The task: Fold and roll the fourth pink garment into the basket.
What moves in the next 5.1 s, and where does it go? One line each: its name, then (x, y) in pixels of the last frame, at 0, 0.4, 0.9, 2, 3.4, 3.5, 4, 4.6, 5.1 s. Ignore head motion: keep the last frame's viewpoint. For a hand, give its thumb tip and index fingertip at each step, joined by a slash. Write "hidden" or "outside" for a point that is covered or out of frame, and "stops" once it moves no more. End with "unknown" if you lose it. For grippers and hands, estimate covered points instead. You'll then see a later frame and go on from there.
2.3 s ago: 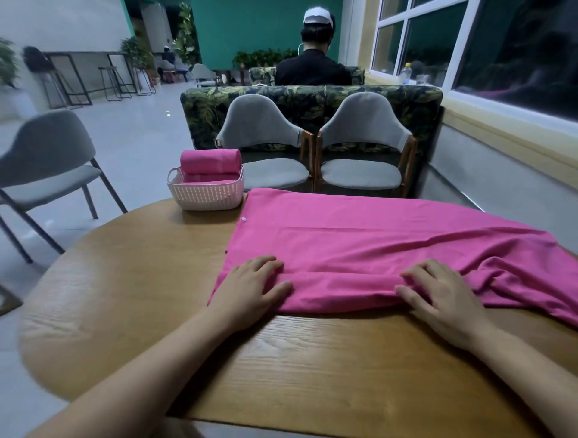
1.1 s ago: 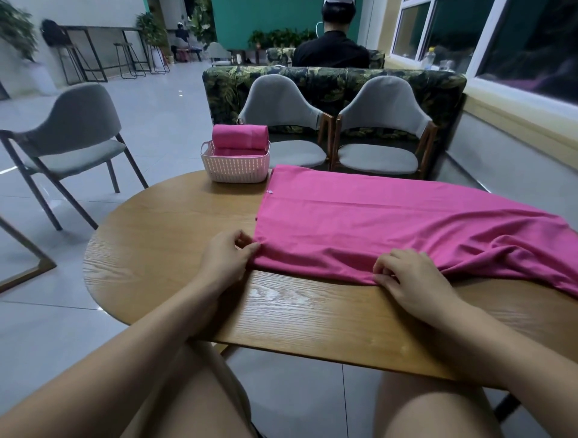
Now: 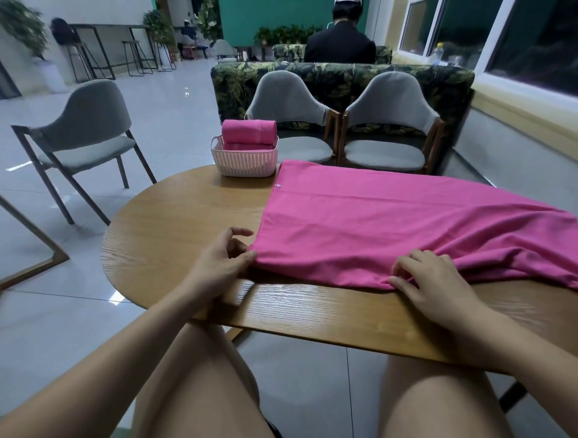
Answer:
pink cloth garment: (420, 222) (420, 222) (419, 225) (414, 230) (416, 235) stops
left hand: (257, 253)/(253, 235) (257, 250)/(258, 234) (243, 260)/(242, 249) (339, 273)/(339, 266) (476, 311)/(460, 289) (477, 319)/(462, 296) (459, 315)/(450, 308) (470, 321)/(473, 310) (481, 298)/(467, 295)
right hand: (391, 283)/(398, 279) (397, 282)/(405, 284) (396, 297)/(409, 293) (513, 296)/(509, 289) outside outside outside outside (469, 275)/(469, 251)

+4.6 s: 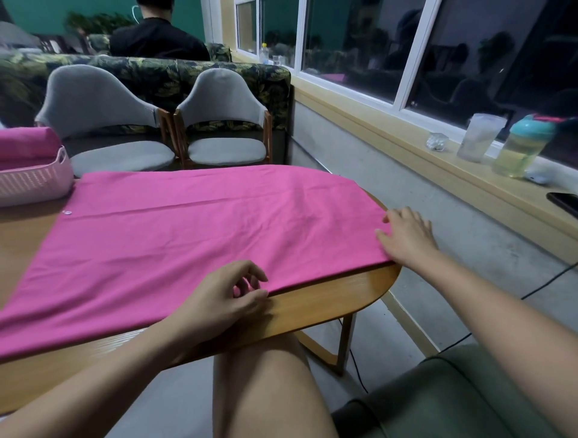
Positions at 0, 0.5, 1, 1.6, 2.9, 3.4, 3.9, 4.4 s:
pink cloth garment: (221, 232) (222, 229) (222, 229) (222, 229) (233, 226) (228, 228) (223, 246) (215, 260)
left hand: (265, 294)/(264, 284) (271, 270)/(263, 271) (266, 265)/(260, 240) (266, 264)/(260, 238) (80, 283)/(63, 264) (146, 272)/(142, 247) (129, 338)/(128, 291) (105, 394)/(119, 332)
right hand: (379, 230)/(387, 224) (272, 251)/(275, 228) (296, 239)/(303, 219) (351, 221)/(365, 209) (252, 244)/(260, 223) (228, 254)/(233, 232) (230, 280)/(234, 252) (230, 350)/(231, 295)

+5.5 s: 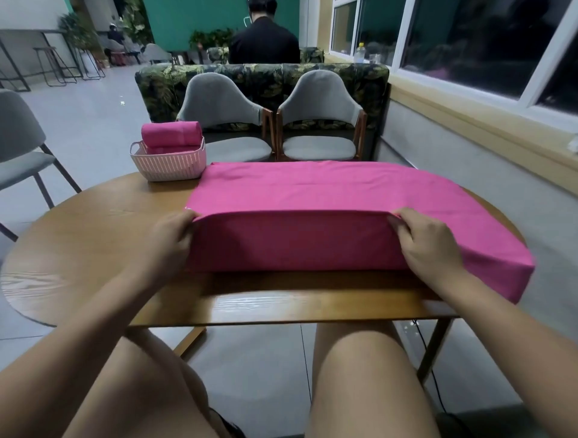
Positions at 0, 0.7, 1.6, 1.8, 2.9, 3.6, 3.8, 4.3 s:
pink cloth garment: (332, 217) (336, 205) (337, 251) (338, 250) (343, 224) (347, 251) stops
left hand: (195, 226)/(199, 227) (219, 212)/(225, 206) (198, 266)/(212, 253) (189, 258)/(200, 257) (216, 191)/(215, 191) (198, 204)/(196, 205) (198, 206)/(196, 208) (185, 209)/(194, 205)
right hand: (392, 217)/(396, 227) (362, 205)/(364, 206) (383, 258)/(383, 256) (396, 245)/(396, 248) (351, 187)/(354, 190) (367, 207)/(370, 211) (368, 201)/(370, 206) (368, 198)/(371, 203)

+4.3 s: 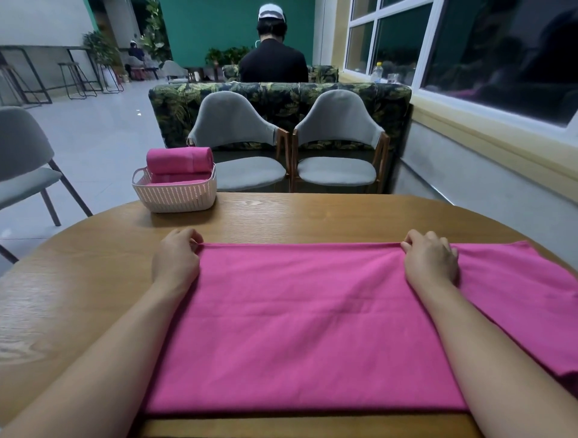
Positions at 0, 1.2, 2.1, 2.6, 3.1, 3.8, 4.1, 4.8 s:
pink cloth garment: (384, 312) (361, 310) (378, 307) (390, 310) (388, 308) (380, 304) (383, 305) (394, 310)
left hand: (190, 252)/(200, 247) (347, 239)/(341, 238) (394, 243)/(386, 242) stops
right hand: (405, 244)/(409, 250) (403, 243)/(407, 247) (442, 259)/(429, 250) (513, 334)/(518, 327) (547, 261)/(568, 271) (529, 239)/(532, 247) (542, 242)/(554, 253) outside

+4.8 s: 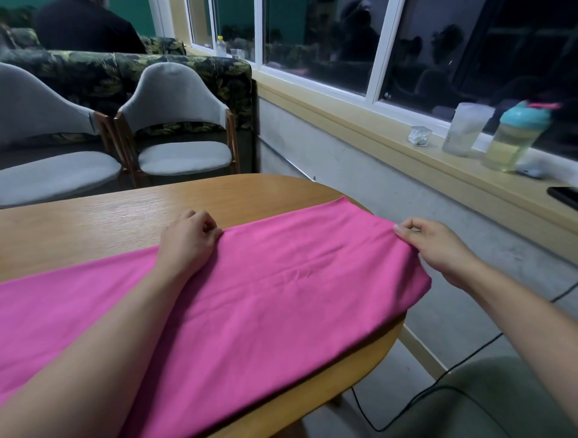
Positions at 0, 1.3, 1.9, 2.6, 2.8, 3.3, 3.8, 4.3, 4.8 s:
left hand: (221, 230)/(213, 231) (220, 231)/(212, 231) (218, 232)/(211, 231) (212, 228)/(211, 231) (212, 228)/(212, 231) (215, 229)/(214, 232) (213, 230)/(213, 232) (214, 229)/(214, 232) (207, 228)/(211, 223)
right hand: (393, 229)/(399, 243) (382, 233)/(402, 237) (203, 274)/(213, 248) (287, 234)/(286, 215) (307, 222)/(308, 206) (277, 240)/(284, 219) (337, 253)/(336, 229) (302, 237)/(314, 218) (233, 233)/(242, 213)

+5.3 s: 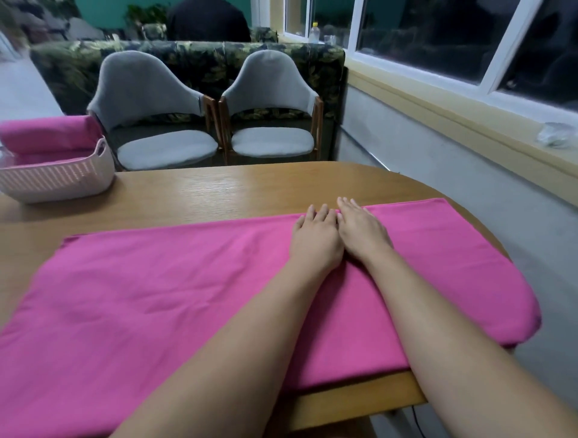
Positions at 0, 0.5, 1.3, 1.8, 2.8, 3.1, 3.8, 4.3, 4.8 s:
left hand: (335, 228)/(332, 209) (285, 233)/(276, 211) (247, 235)/(243, 215) (193, 242)/(192, 222) (161, 275)/(159, 244) (110, 286)/(106, 254) (122, 269)/(118, 239) (65, 253)/(72, 230) (36, 269)/(30, 257)
right hand: (340, 213)/(342, 198) (332, 216)/(339, 199) (260, 226)/(270, 204) (259, 227)/(269, 207) (259, 227)/(269, 207) (259, 227)/(269, 207) (168, 246)/(175, 217) (136, 252)/(144, 226) (60, 261)/(69, 259)

